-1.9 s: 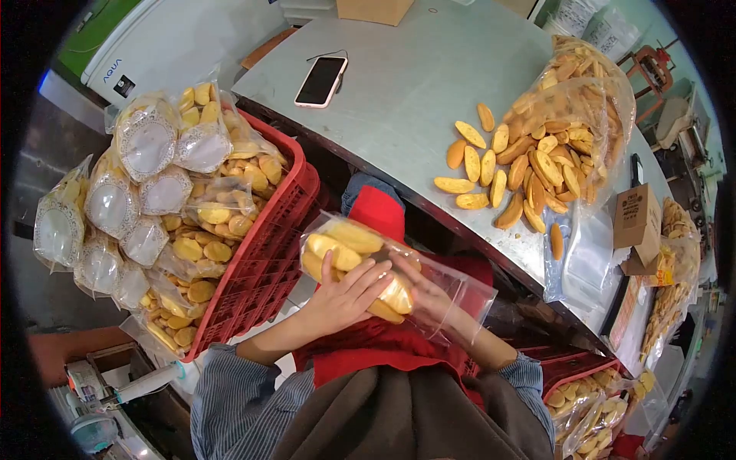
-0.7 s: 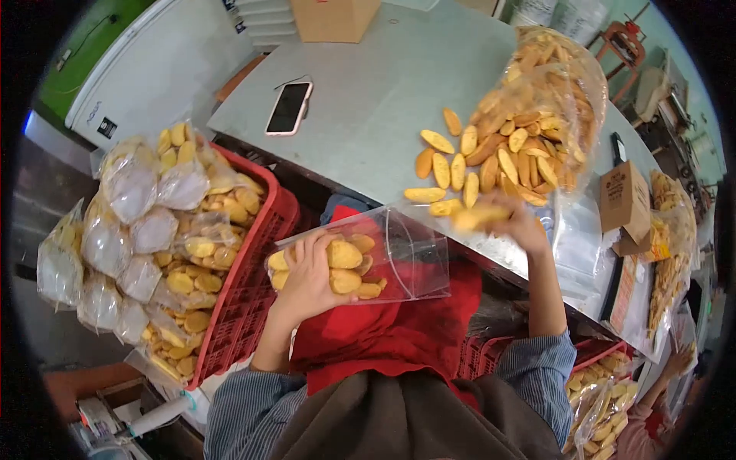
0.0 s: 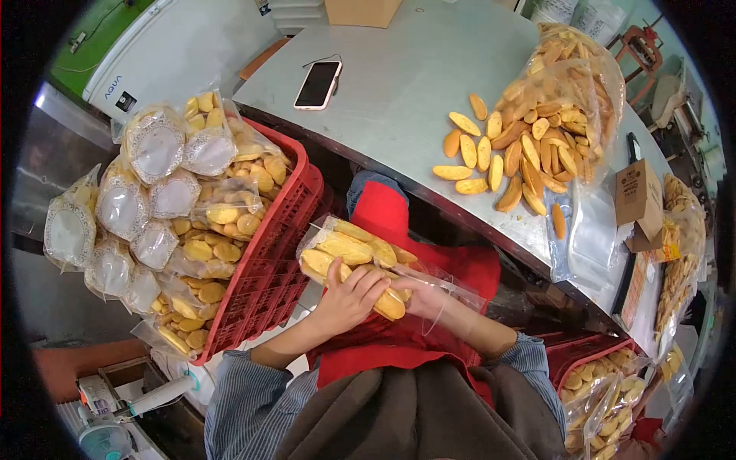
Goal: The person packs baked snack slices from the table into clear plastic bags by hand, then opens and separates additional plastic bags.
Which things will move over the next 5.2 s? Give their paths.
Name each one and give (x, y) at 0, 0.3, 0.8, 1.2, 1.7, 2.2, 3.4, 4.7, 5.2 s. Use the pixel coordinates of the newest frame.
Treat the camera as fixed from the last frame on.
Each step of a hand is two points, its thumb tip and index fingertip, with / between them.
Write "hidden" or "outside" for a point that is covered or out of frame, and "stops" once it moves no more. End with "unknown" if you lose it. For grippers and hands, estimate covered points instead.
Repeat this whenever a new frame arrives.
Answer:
clear plastic bag of snack slices: (379, 274) (382, 279) (378, 279) (402, 269) (414, 296) (416, 299) (413, 298) (411, 292) (412, 289)
left hand: (374, 298)/(384, 279) (372, 300)/(383, 278) (367, 310)/(383, 294) (355, 290)/(340, 274) (371, 272)/(357, 240) (377, 274)/(362, 241) (369, 279)/(353, 245) (353, 259)/(363, 237) (352, 260)/(359, 241)
right hand: (391, 283)/(374, 266) (411, 281)/(398, 269) (419, 305)/(390, 275) (432, 316)/(406, 286) (416, 323)/(409, 295) (437, 313)/(414, 289) (445, 311)/(423, 287) (461, 285)/(429, 271) (453, 280)/(420, 271)

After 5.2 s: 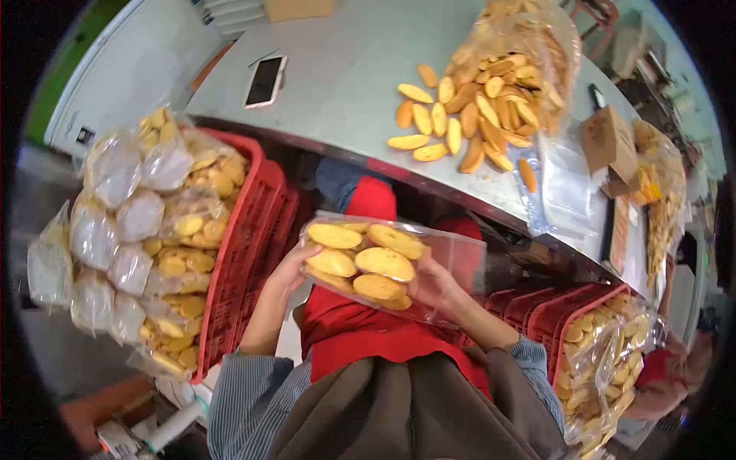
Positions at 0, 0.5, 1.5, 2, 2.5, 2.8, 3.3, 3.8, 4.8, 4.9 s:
clear plastic bag of snack slices: (385, 264) (389, 250) (388, 241) (389, 243) (402, 242) (398, 246) (399, 243) (405, 244) (396, 257) (397, 253)
left hand: (319, 246)/(325, 227) (321, 233)/(327, 225) (381, 246)/(349, 219) (388, 251)/(352, 219) (393, 251)/(363, 220) (395, 251)/(364, 216) (387, 256)/(358, 220) (376, 266)/(356, 230) (381, 278)/(409, 241) (380, 276)/(406, 232)
right hand: (425, 249)/(390, 245) (415, 233)/(388, 232) (382, 259)/(403, 220) (387, 253)/(411, 222) (399, 265)/(424, 226) (398, 278)/(403, 232) (389, 279)/(398, 231) (420, 253)/(420, 218) (403, 278)/(397, 250) (419, 279)/(409, 258)

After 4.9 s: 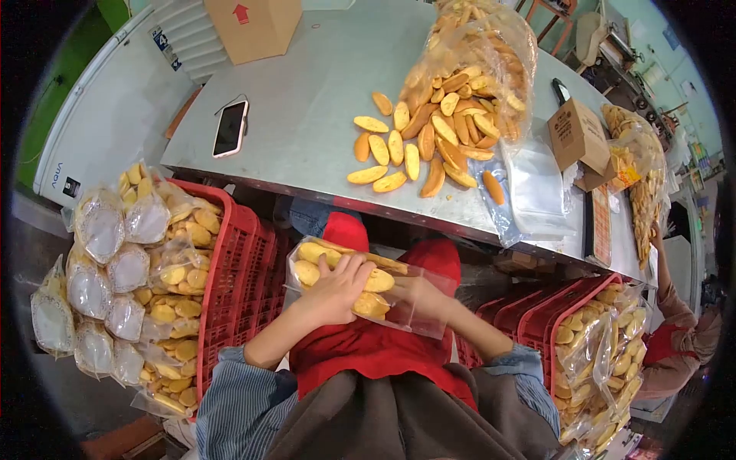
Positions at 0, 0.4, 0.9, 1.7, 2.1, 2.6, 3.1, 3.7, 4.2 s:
clear plastic bag of snack slices: (366, 285) (349, 263) (320, 261) (337, 296) (336, 297) (337, 294) (336, 282) (320, 273) (318, 274)
oval baked snack slice: (412, 161) (412, 161) (411, 166) (349, 270) (346, 269) (347, 278) hidden hidden hidden
oval baked snack slice: (367, 175) (367, 175) (367, 175) (367, 175) (367, 175) (367, 175) (367, 175) (364, 175) (384, 264)
left hand: (352, 309)/(370, 265) (335, 301)/(331, 245) (309, 301)/(296, 247) (335, 322)/(339, 298) (341, 345)/(331, 297) (341, 329)/(335, 299) (344, 319)/(341, 273) (335, 311)/(307, 257) (332, 308)/(307, 257)
right hand: (392, 307)/(379, 288) (473, 145)/(475, 140) (417, 174)/(414, 161) (367, 279)/(340, 280) (356, 287)/(336, 283) (354, 307)/(337, 296) (381, 263)/(358, 273) (373, 172)/(370, 159) (389, 259)/(370, 248)

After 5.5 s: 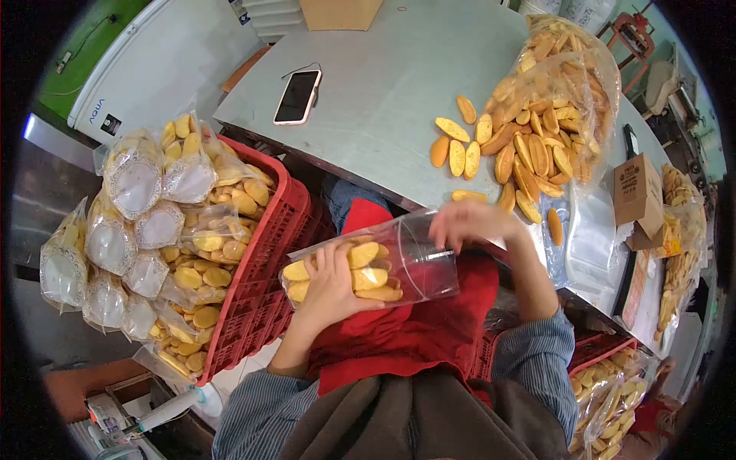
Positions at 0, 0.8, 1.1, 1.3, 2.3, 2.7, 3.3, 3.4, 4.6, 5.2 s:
clear plastic bag of snack slices: (370, 264) (358, 279) (370, 302) (375, 309) (385, 314) (391, 324) (393, 314) (393, 315) (396, 317) (402, 299)
oval baked snack slice: (452, 129) (393, 277) (381, 290) (384, 301) hidden hidden hidden hidden hidden hidden
left hand: (380, 305)/(354, 243) (372, 313)/(350, 250) (377, 336)/(373, 291) (375, 343)/(378, 305) (349, 330)/(341, 298) (325, 294)/(327, 275) (340, 267)/(356, 270) (340, 266)/(356, 270) (318, 272)/(333, 249) (370, 251)/(369, 244)
right hand: (443, 235)/(435, 239) (403, 290)/(387, 277) (394, 299)/(376, 284) (396, 314)/(382, 294) (427, 314)/(387, 296) (422, 324)/(394, 309) (426, 326)/(396, 305) (424, 337)/(394, 311) (420, 346)/(397, 312) (426, 322)/(402, 296)

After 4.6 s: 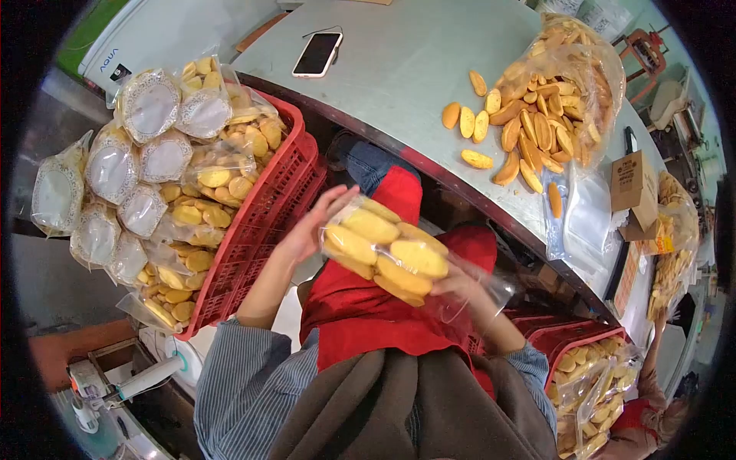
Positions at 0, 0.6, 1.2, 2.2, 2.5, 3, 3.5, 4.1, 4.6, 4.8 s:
clear plastic bag of snack slices: (405, 258) (408, 247) (382, 229) (376, 215) (377, 214) (377, 214) (369, 208) (382, 236) (373, 210) (368, 207)
handful of baked snack slices: hidden hidden hidden hidden hidden (552, 135) (493, 155) (403, 234) hidden hidden
left hand: (329, 205)/(345, 187) (381, 195)/(378, 191) (304, 207)/(320, 200) (290, 205)/(315, 201) (291, 205)/(314, 201) (290, 204)/(314, 200) (286, 210)/(311, 204) (302, 203)/(322, 193) (286, 207)/(310, 200) (283, 211)/(308, 203)
right hand: (428, 288)/(405, 254) (432, 270)/(406, 247) (528, 164)/(527, 164) (532, 131)/(537, 121) (560, 127)/(566, 116) (534, 144)/(539, 122) (488, 184)/(499, 149) (403, 260)/(392, 226) (489, 180)/(490, 170) (530, 185)/(531, 173)

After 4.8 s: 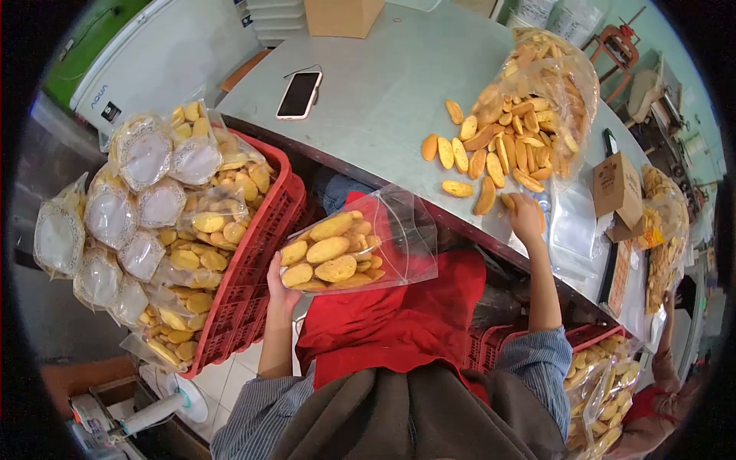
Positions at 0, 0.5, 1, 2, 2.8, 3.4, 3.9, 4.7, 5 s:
clear plastic bag of snack slices: (357, 244) (372, 265) (354, 239) (370, 265) (327, 241) (408, 287) (423, 305) (423, 318) (425, 317)
oval baked snack slice: (511, 202) (391, 273) hidden hidden hidden hidden hidden hidden hidden
pair of baked snack slices: (486, 167) (486, 167) (486, 167) (383, 272) hidden hidden hidden hidden hidden
oval baked snack slice: (460, 155) (460, 155) (460, 155) (460, 155) (454, 167) (431, 272) (421, 308) hidden hidden
left hand: (277, 253)/(300, 244) (292, 241)/(308, 229) (270, 246)/(292, 235) (289, 245)/(308, 229) (256, 255)/(273, 238) (335, 283)/(344, 258) (396, 339)/(409, 274) (406, 349)/(423, 286) (409, 346)/(425, 285)
right hand: (511, 206)/(511, 194) (404, 282)/(385, 267) (437, 198)/(433, 195) (385, 277)/(374, 267) (479, 171)/(469, 162) (450, 267)/(435, 263) (438, 320)/(425, 300) (437, 338)/(423, 315) (437, 332)/(425, 312)

